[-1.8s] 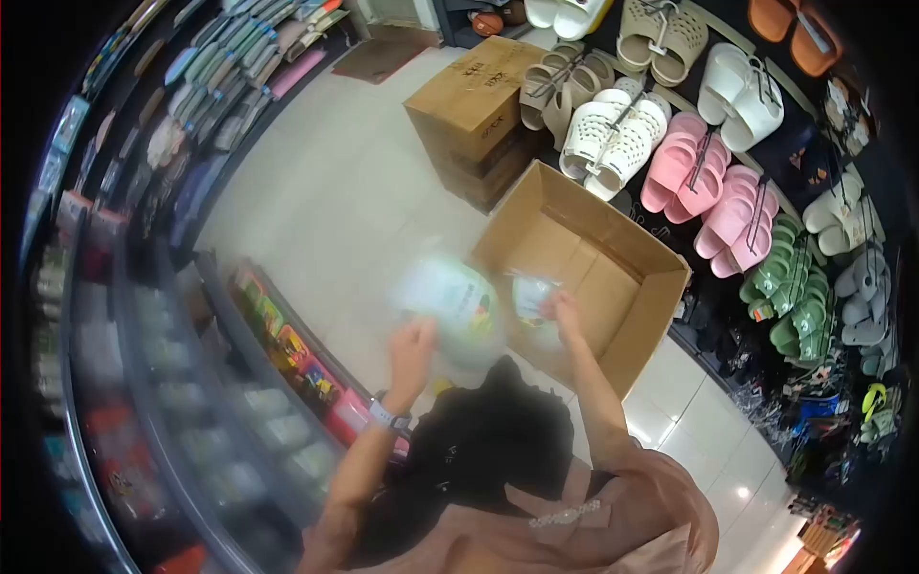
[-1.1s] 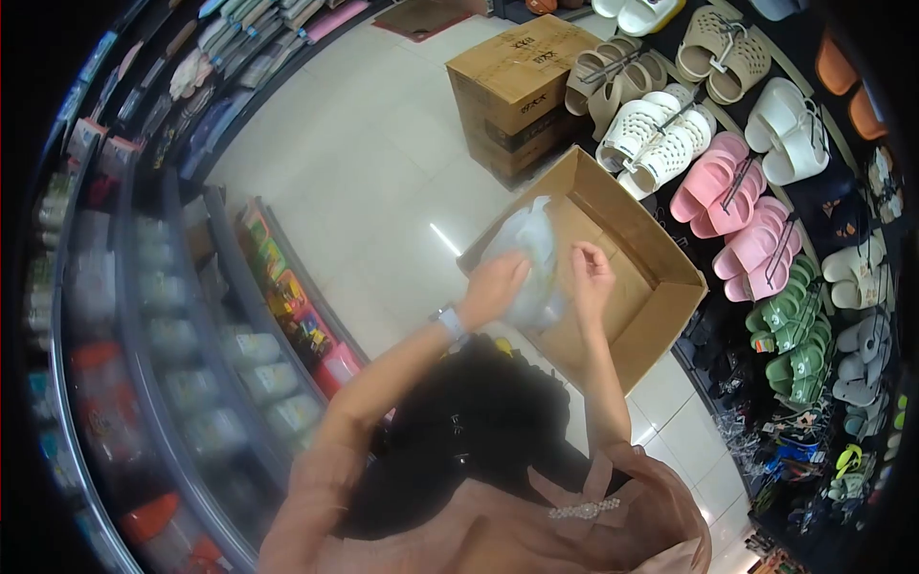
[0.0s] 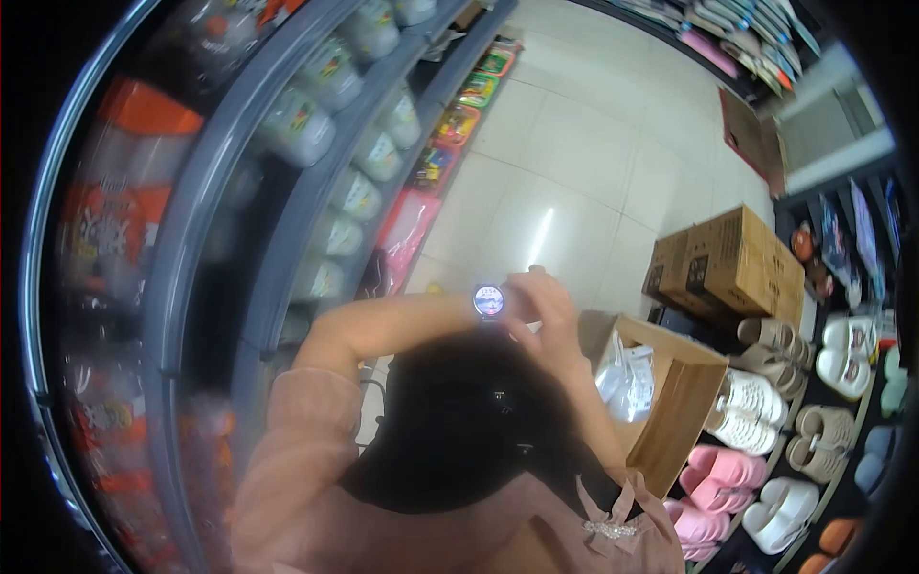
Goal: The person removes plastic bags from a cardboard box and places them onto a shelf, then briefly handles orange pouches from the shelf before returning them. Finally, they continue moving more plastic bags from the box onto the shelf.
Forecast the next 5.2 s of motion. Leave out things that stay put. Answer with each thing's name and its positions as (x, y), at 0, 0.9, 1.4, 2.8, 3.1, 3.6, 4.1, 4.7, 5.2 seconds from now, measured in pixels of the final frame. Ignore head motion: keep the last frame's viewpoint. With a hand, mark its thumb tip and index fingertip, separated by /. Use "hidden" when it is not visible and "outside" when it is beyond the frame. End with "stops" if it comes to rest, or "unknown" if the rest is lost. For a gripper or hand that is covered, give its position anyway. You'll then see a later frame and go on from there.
clear bowl pack with green label: hidden hidden hidden (456, 146) (595, 200) (693, 410) (654, 412) (676, 381) (676, 381)
clear bowl pack with green label: hidden hidden hidden (310, 147) (415, 151) (610, 300) (629, 368) (635, 346) (618, 366)
left hand: (550, 311)/(554, 306) (328, 178)/(323, 160) (284, 156)/(271, 152) (284, 143)/(294, 157) (405, 158)/(405, 176) (638, 335)/(624, 333) (668, 404)/(650, 401) (641, 376)/(645, 370) (613, 352)/(621, 341)
right hand: (502, 317)/(517, 284) (330, 149)/(335, 142) (324, 43)/(330, 33) (437, 136)/(433, 158) (592, 202)/(569, 217) (707, 423)/(692, 417) (668, 424)/(658, 419) (667, 392)/(668, 391) (637, 406)/(652, 406)

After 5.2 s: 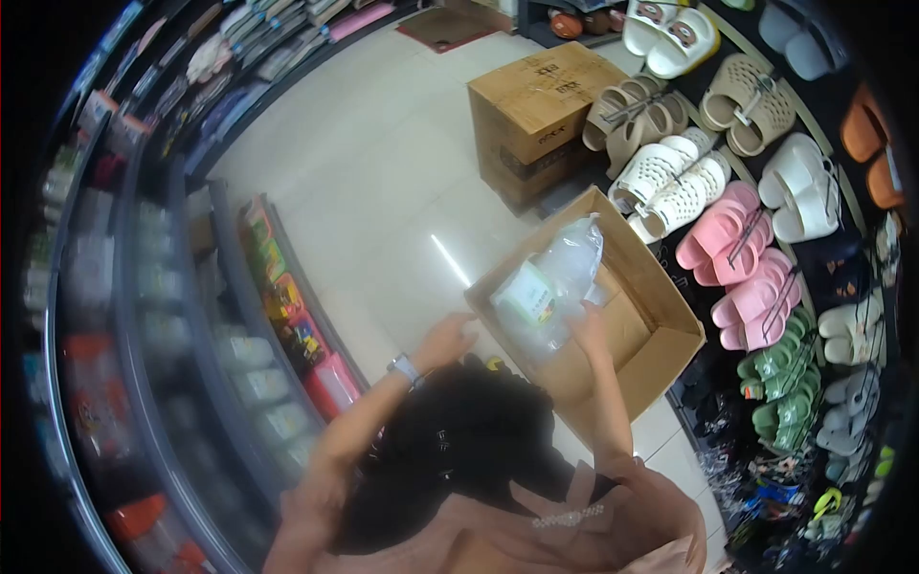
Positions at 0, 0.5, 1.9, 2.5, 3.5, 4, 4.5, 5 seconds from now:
clear bowl pack with green label: hidden hidden hidden (183, 308) (595, 346) (624, 280) stops
clear bowl pack with green label: hidden hidden hidden (162, 293) (328, 290) (370, 306) (553, 372) (566, 345)
left hand: (475, 335)/(474, 318) (394, 323)/(390, 307) (165, 330)/(166, 342) (180, 304)/(181, 309) (590, 295)/(579, 295) (602, 254)/(595, 267) (544, 258)/(551, 265) (526, 249)/(529, 249)
right hand: (570, 318)/(583, 300) (495, 259)/(497, 249) (164, 257)/(162, 255) (148, 282)/(155, 278) (295, 273)/(291, 270) (351, 288)/(339, 289) (513, 325)/(527, 320) (358, 304)/(362, 303)

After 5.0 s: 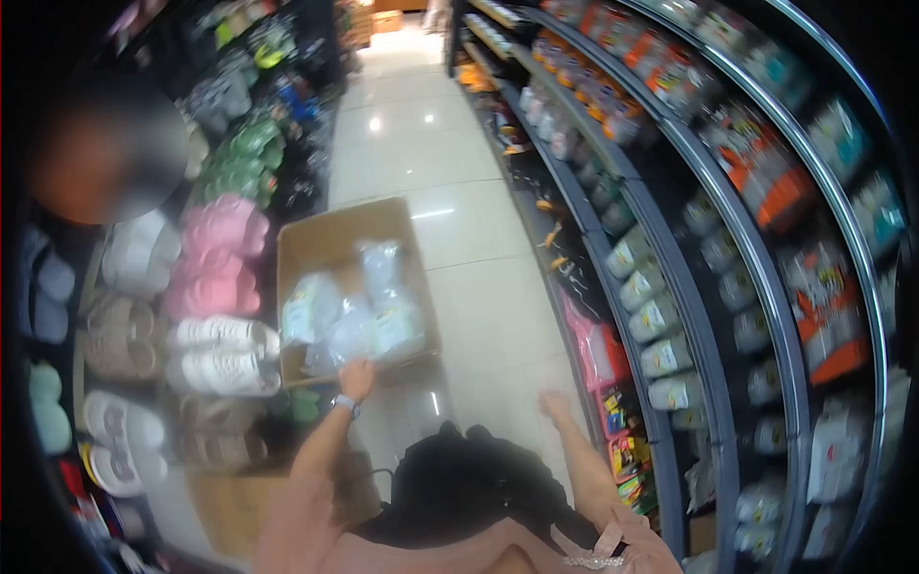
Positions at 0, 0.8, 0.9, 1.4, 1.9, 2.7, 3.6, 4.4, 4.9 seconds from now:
clear bowl pack with green label: hidden (756, 507) (756, 507) (756, 507) (760, 516) (766, 531) (729, 504) (619, 477) (570, 329)
clear bowl pack with green label: hidden (754, 540) (754, 540) (754, 540) (751, 542) (747, 545) (757, 528) (665, 441) (630, 319)
left hand: (370, 363)/(368, 366) (540, 408)/(539, 405) (582, 436)/(580, 433) (700, 527)/(702, 523) (751, 498)/(755, 494) (759, 533)/(759, 530) (717, 512)/(704, 517) (605, 483)/(599, 491) (557, 350)/(557, 365)
right hand: (541, 392)/(538, 393) (579, 548)/(573, 550) (599, 550)/(592, 552) outside (721, 570)/(718, 567) (751, 553)/(755, 549) (755, 535)/(753, 532) (676, 440)/(677, 441) (641, 324)/(647, 326)

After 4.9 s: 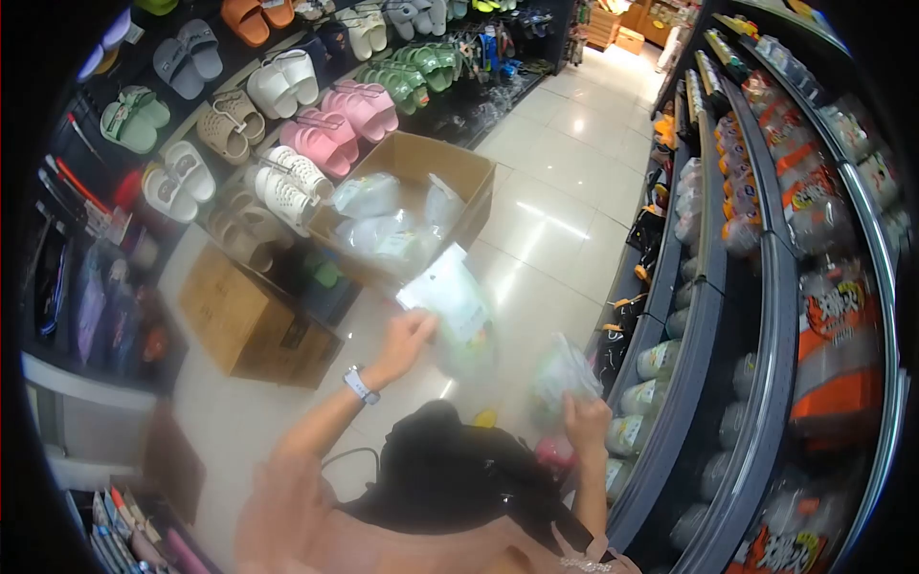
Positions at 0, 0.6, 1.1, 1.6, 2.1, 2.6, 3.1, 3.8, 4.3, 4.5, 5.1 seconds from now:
clear bowl pack with green label: (454, 309) (417, 161) (401, 130) (410, 126) hidden hidden hidden hidden hidden hidden hidden
clear bowl pack with green label: (561, 382) (555, 298) (492, 166) (443, 188) hidden hidden hidden hidden hidden (421, 197) (421, 197)
orange-topped cup pouch: hidden hidden hidden hidden (740, 213) (740, 213) (737, 218) (732, 224) (691, 231) (641, 223) (447, 162)
orange-topped cup pouch: hidden hidden hidden hidden (738, 192) (738, 192) hidden hidden (727, 194) (700, 199) (560, 202)
left hand: (433, 318)/(431, 335) (398, 157)/(402, 174) (393, 129)/(394, 141) (418, 145)/(419, 153) (542, 134)/(539, 142) (674, 165)/(669, 168) (724, 173)/(720, 173) (738, 189)/(737, 188) (733, 173)/(733, 179) (709, 173)/(707, 181) (577, 156)/(574, 164)
right hand: (566, 395)/(573, 406) (562, 284)/(573, 299) (501, 137)/(503, 151) (462, 166)/(463, 176) (596, 178)/(594, 184) (704, 241)/(702, 243) (751, 222)/(752, 229) (746, 243)/(748, 244) (686, 238)/(689, 239) (626, 221)/(628, 223) (431, 142)/(432, 145)

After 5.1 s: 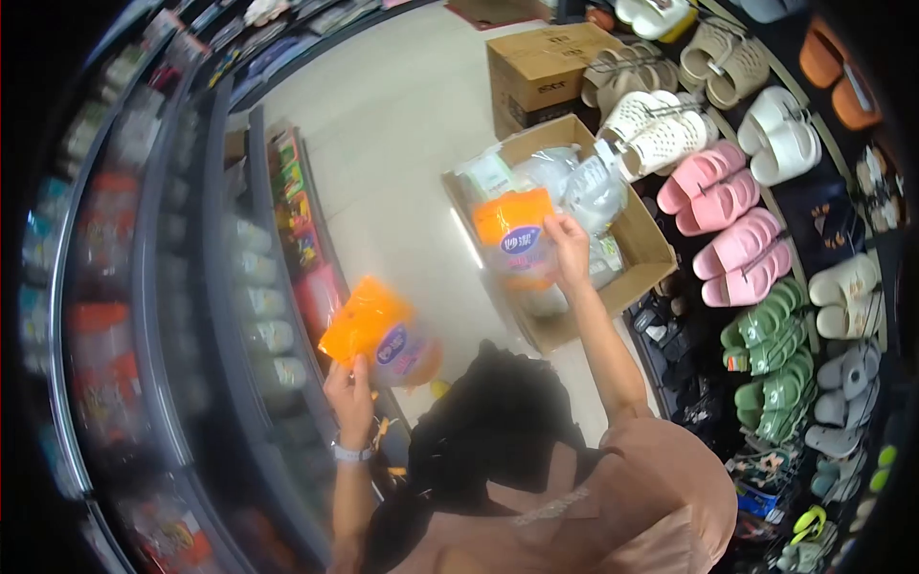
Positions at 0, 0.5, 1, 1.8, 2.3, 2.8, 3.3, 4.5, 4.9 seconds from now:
orange-topped cup pouch: (518, 240) (520, 270) stops
orange-topped cup pouch: (382, 339) (431, 327) (451, 307) (621, 246) stops
left hand: (360, 360)/(361, 352) (411, 343)/(410, 334) (428, 337)/(428, 333) (428, 380)/(432, 386) (415, 491)/(415, 488) outside outside outside outside
right hand: (545, 220)/(542, 221) (483, 283)/(486, 267) (482, 279)/(475, 279) (546, 237)/(545, 230) (453, 446)/(448, 435) (465, 547)/(455, 542) outside outside outside

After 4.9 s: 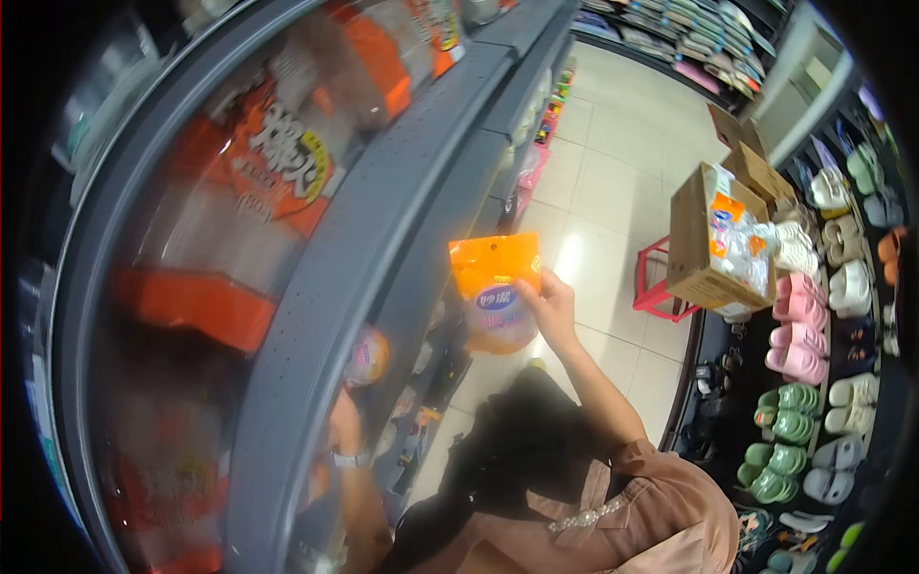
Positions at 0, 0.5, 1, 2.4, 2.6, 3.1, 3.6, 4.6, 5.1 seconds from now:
orange-topped cup pouch: (497, 294) (625, 298) (737, 326) (771, 220) (733, 203) (722, 203) (722, 203) hidden hidden
orange-topped cup pouch: (363, 356) (511, 330) (706, 287) (762, 242) (762, 242) (762, 242) (762, 242) hidden hidden
left hand: (337, 377)/(343, 379) (484, 337)/(489, 343) (702, 284)/(697, 287) (749, 250)/(744, 254) (746, 259)/(743, 261) (740, 272)/(734, 272) (664, 353)/(656, 354) (446, 502)/(444, 500) (350, 529)/(344, 527)
right hand: (519, 281)/(516, 274) (655, 292)/(655, 285) (757, 328)/(757, 325) (790, 217)/(790, 217) (761, 222)/(761, 216) (771, 228)/(769, 225) (687, 291)/(682, 287) (364, 419)/(350, 403) (318, 405)/(310, 392)

